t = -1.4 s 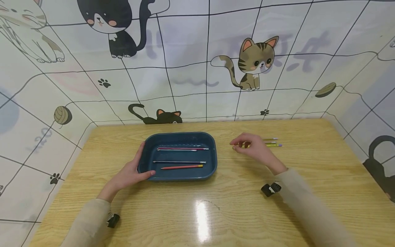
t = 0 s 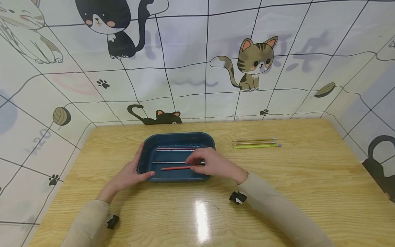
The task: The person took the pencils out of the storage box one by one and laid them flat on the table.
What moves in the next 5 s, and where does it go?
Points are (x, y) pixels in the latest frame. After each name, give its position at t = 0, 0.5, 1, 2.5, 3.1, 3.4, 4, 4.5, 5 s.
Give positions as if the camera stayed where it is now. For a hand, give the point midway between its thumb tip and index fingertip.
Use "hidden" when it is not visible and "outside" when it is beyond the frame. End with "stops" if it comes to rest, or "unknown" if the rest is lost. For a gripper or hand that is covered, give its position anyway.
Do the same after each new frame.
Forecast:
yellow pencil: hidden hidden hidden (172, 166) (176, 161) (179, 159) (193, 156) (209, 155) (224, 156)
right hand: (192, 167) (183, 173) (182, 176) (183, 169) (188, 162) (193, 160) (207, 156) (222, 155) (235, 156)

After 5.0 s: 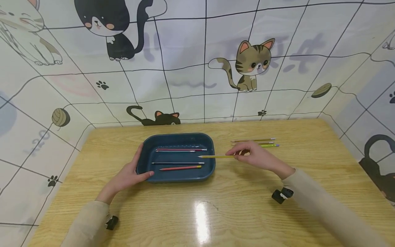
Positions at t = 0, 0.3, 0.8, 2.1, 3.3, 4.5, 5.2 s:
yellow pencil: (222, 156) (230, 158) (240, 156) (258, 151) stops
right hand: (233, 156) (241, 157) (252, 155) (271, 148) (272, 147) (272, 147) (263, 149)

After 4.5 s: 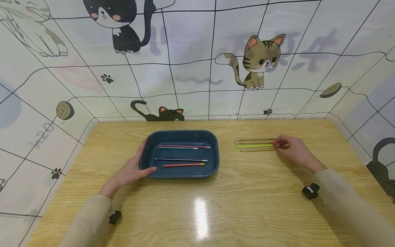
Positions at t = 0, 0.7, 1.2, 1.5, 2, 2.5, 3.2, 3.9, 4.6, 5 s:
right hand: (278, 147) (268, 148) (255, 154) (249, 156) (241, 156) (236, 157) (218, 155) (200, 158) (187, 163) (184, 164)

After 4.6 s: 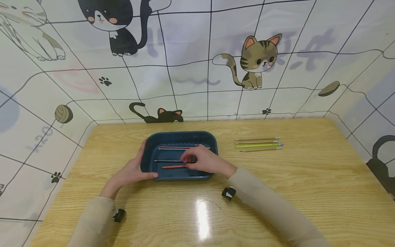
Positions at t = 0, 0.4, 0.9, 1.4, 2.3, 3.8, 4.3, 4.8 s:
orange pencil with yellow cap: (183, 167) (183, 167) (183, 166) (183, 167) (175, 160) (214, 158) (228, 158) (245, 161)
right hand: (186, 164) (183, 166) (184, 167) (185, 166) (181, 161) (220, 159) (235, 160) (251, 161)

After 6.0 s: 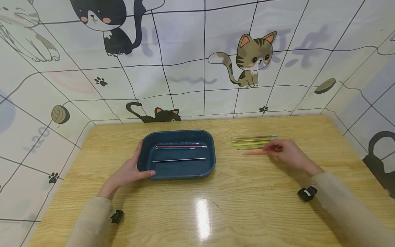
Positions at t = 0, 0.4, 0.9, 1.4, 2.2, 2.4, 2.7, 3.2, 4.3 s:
right hand: (268, 152) (267, 152) (266, 152) (267, 149) (252, 153) (248, 154) (242, 155) (228, 152) (200, 155)

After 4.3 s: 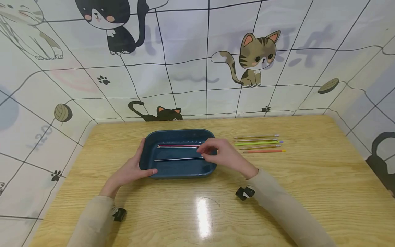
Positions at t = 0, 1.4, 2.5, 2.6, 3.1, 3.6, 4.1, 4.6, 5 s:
dark blue striped pencil: (180, 159) (180, 159) (180, 159) (180, 159) (178, 158) (178, 154) (194, 151) (211, 154) (221, 155)
right hand: (203, 155) (189, 157) (190, 159) (189, 159) (188, 155) (194, 150) (210, 150) (227, 152) (238, 154)

